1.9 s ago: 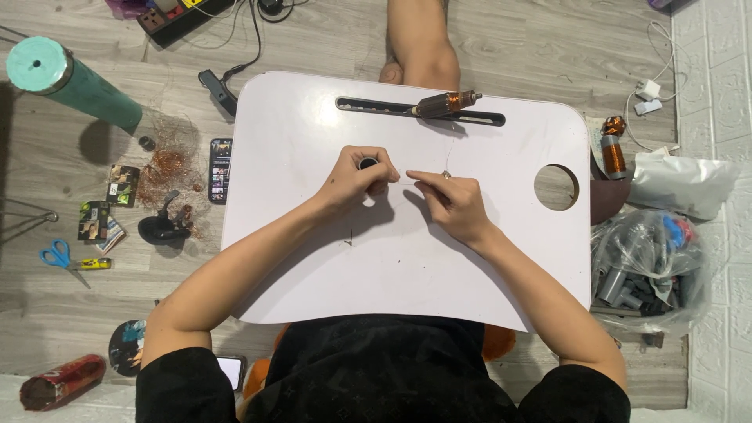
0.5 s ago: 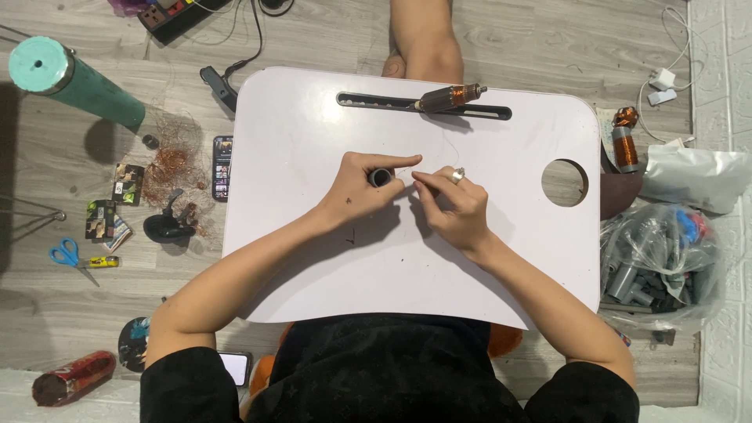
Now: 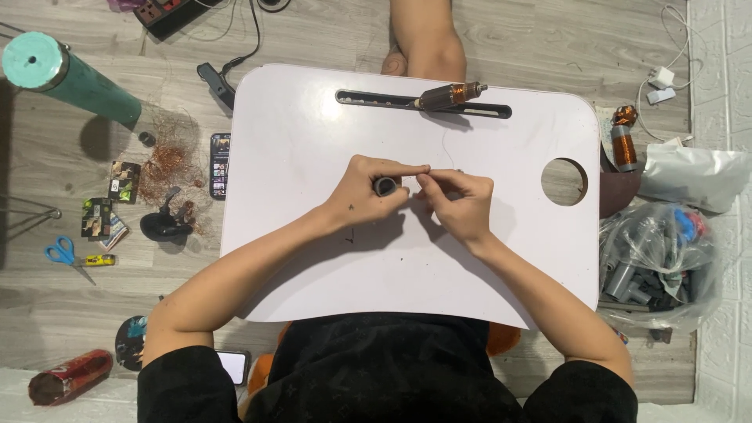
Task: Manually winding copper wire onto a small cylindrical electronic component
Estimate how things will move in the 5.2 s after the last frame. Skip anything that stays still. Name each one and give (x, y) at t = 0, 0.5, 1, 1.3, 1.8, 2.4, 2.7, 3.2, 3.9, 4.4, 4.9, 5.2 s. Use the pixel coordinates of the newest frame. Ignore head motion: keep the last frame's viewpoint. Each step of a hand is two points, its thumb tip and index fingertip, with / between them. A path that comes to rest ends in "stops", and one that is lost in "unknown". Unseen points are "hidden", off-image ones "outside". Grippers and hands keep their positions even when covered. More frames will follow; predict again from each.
grey plastic tube wound with copper wire: (385, 187) (390, 187) (382, 176) (389, 185) (377, 172) (369, 144) (367, 133) (388, 145) (422, 194) (404, 156) (424, 186) (415, 160)
left hand: (403, 186)/(427, 166) (411, 186)/(429, 169) (409, 179)/(418, 166) (417, 180)/(418, 177) (401, 163)/(401, 164) (369, 145)/(382, 121) (372, 135)/(376, 110) (396, 153)/(396, 128) (423, 205)/(426, 181) (411, 168)/(411, 148) (418, 194)/(424, 173) (414, 173)/(412, 149)
right hand: (419, 177)/(418, 179) (419, 181)/(419, 179) (420, 181)/(418, 182) (424, 177)/(420, 182) (432, 178)/(430, 187) (452, 152)/(450, 158) (447, 156)/(445, 162) (422, 193)/(422, 199) (435, 165)/(438, 168) (418, 187)/(419, 191) (435, 167)/(434, 170) (419, 175)/(420, 179)

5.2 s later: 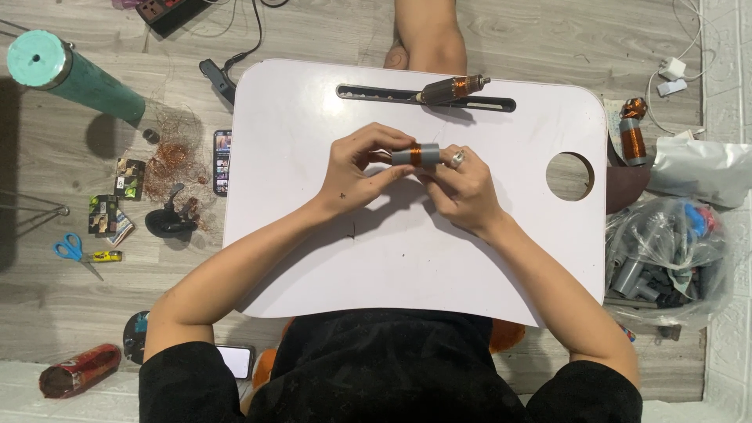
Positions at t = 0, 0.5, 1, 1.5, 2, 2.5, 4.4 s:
grey plastic tube wound with copper wire: (415, 156) (407, 159) (420, 162) (424, 171) (425, 168) (421, 160) (728, 127)
left hand: (414, 169)/(412, 145) (416, 167)/(412, 152) (412, 172)/(418, 147) (415, 170)/(421, 156) (418, 174)/(422, 154) (417, 170)/(422, 154) (396, 149)/(398, 129)
right hand: (420, 171)/(420, 175) (430, 162)/(419, 164) (426, 180)/(427, 151) (416, 179)/(424, 143) (412, 176)/(418, 144) (424, 164)/(426, 141) (658, 121)/(699, 98)

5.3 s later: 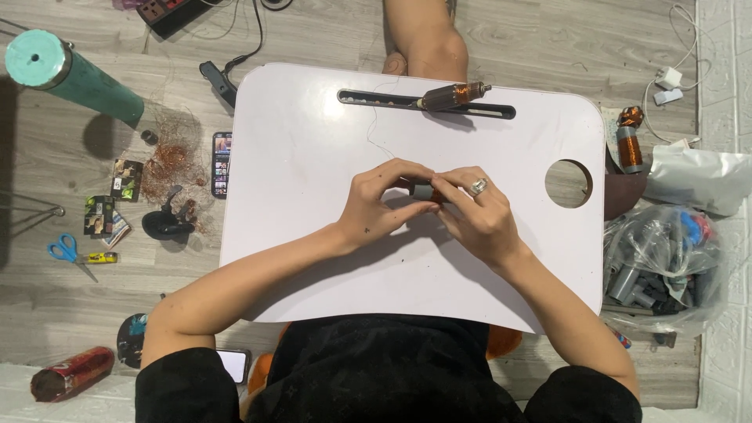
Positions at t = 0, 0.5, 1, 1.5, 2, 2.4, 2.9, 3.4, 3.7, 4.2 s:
grey plastic tube wound with copper wire: (430, 193) (430, 188) (412, 163) (425, 184) (429, 180) (414, 162) (426, 171) (427, 188) (430, 179) (407, 156)
left hand: (438, 203)/(434, 174) (433, 200)/(442, 160) (419, 170)/(421, 145) (429, 189)/(434, 170) (423, 189)/(430, 164) (415, 170)/(423, 153) (420, 177)/(427, 154) (419, 189)/(431, 172) (422, 188)/(431, 165) (414, 164)/(418, 144)
right hand: (429, 194)/(431, 177) (417, 204)/(425, 170) (416, 198)/(413, 197) (450, 181)/(440, 182) (430, 183)/(426, 190) (436, 184)/(428, 186) (426, 185)/(425, 191) (448, 171)/(442, 171) (430, 179)/(428, 183) (434, 186)/(433, 188)

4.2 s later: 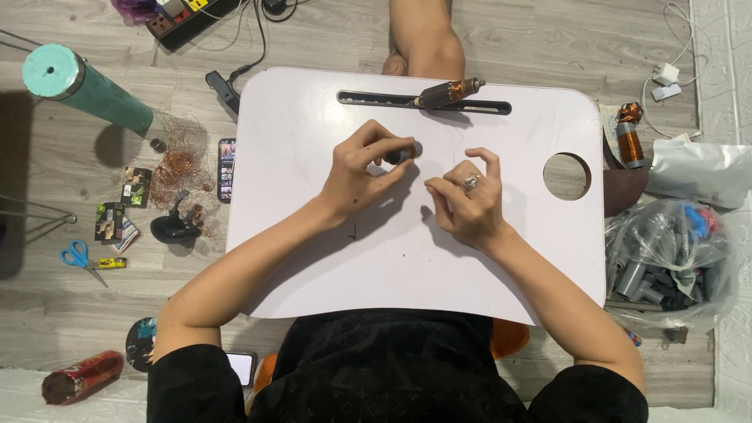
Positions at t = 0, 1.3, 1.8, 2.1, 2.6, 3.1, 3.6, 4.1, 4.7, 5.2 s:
grey plastic tube wound with copper wire: (403, 153) (422, 191) (418, 156) (417, 160) (424, 178) (423, 180) (522, 57) (711, 92) (430, 188) (415, 162)
left hand: (411, 160)/(413, 141) (417, 194)/(427, 176) (416, 167)/(415, 143) (423, 169)/(421, 151) (417, 182)/(425, 163) (416, 179)/(416, 151) (414, 168)/(418, 149) (415, 167)/(418, 153) (426, 194)/(433, 171) (410, 169)/(411, 151)
right hand: (431, 181)/(430, 184) (438, 173)/(438, 191) (432, 171)/(440, 185) (430, 172)/(432, 189) (435, 173)/(431, 181) (413, 183)/(414, 161) (507, 70)/(520, 48) (698, 105)/(695, 87) (426, 201)/(439, 166) (426, 180)/(420, 170)

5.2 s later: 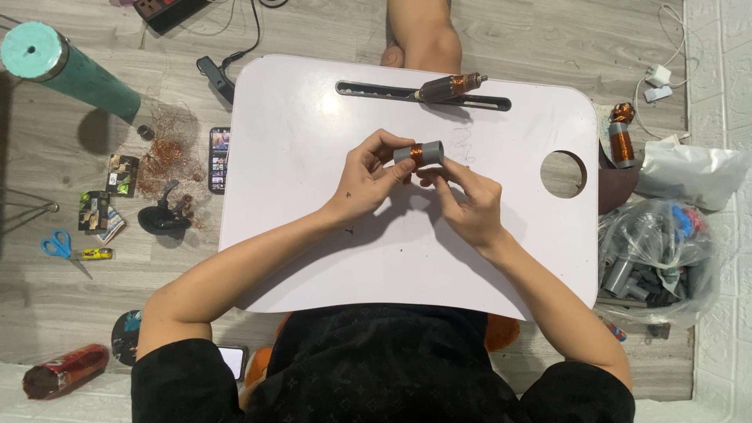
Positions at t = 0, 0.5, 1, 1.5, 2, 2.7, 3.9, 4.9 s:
grey plastic tube wound with copper wire: (418, 155) (410, 151) (429, 186) (419, 155) (433, 173) (427, 182) (422, 180) (416, 148)
left hand: (413, 162)/(414, 144) (415, 161)/(416, 142) (420, 194)/(430, 174) (420, 164)/(423, 148) (426, 180)/(432, 158) (422, 186)/(434, 169) (419, 185)/(427, 167) (422, 157)/(419, 139)
right hand: (429, 174)/(423, 164) (425, 189)/(425, 188) (442, 172)/(441, 177) (435, 179)/(432, 183) (435, 175)/(429, 177) (448, 167)/(441, 169) (436, 168)/(427, 169) (435, 158)/(425, 160)

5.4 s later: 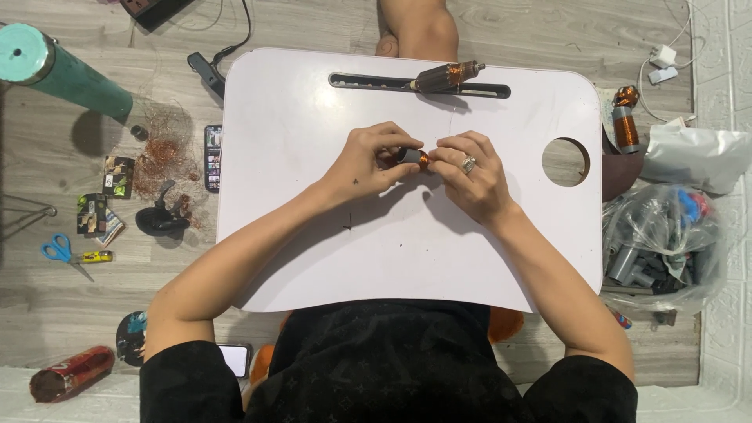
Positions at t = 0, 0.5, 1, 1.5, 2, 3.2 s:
grey plastic tube wound with copper wire: (416, 157) (424, 171) (421, 189) (425, 178) (426, 153) (436, 153)
left hand: (416, 168)/(420, 146) (417, 166)/(426, 157) (422, 171)/(419, 187) (421, 172)/(426, 169) (423, 165)/(425, 138) (421, 160)/(430, 149)
right hand: (429, 155)/(427, 164) (433, 147)/(429, 149) (441, 148)/(436, 150) (431, 153)/(434, 153) (425, 166)/(425, 136) (424, 166)/(438, 141)

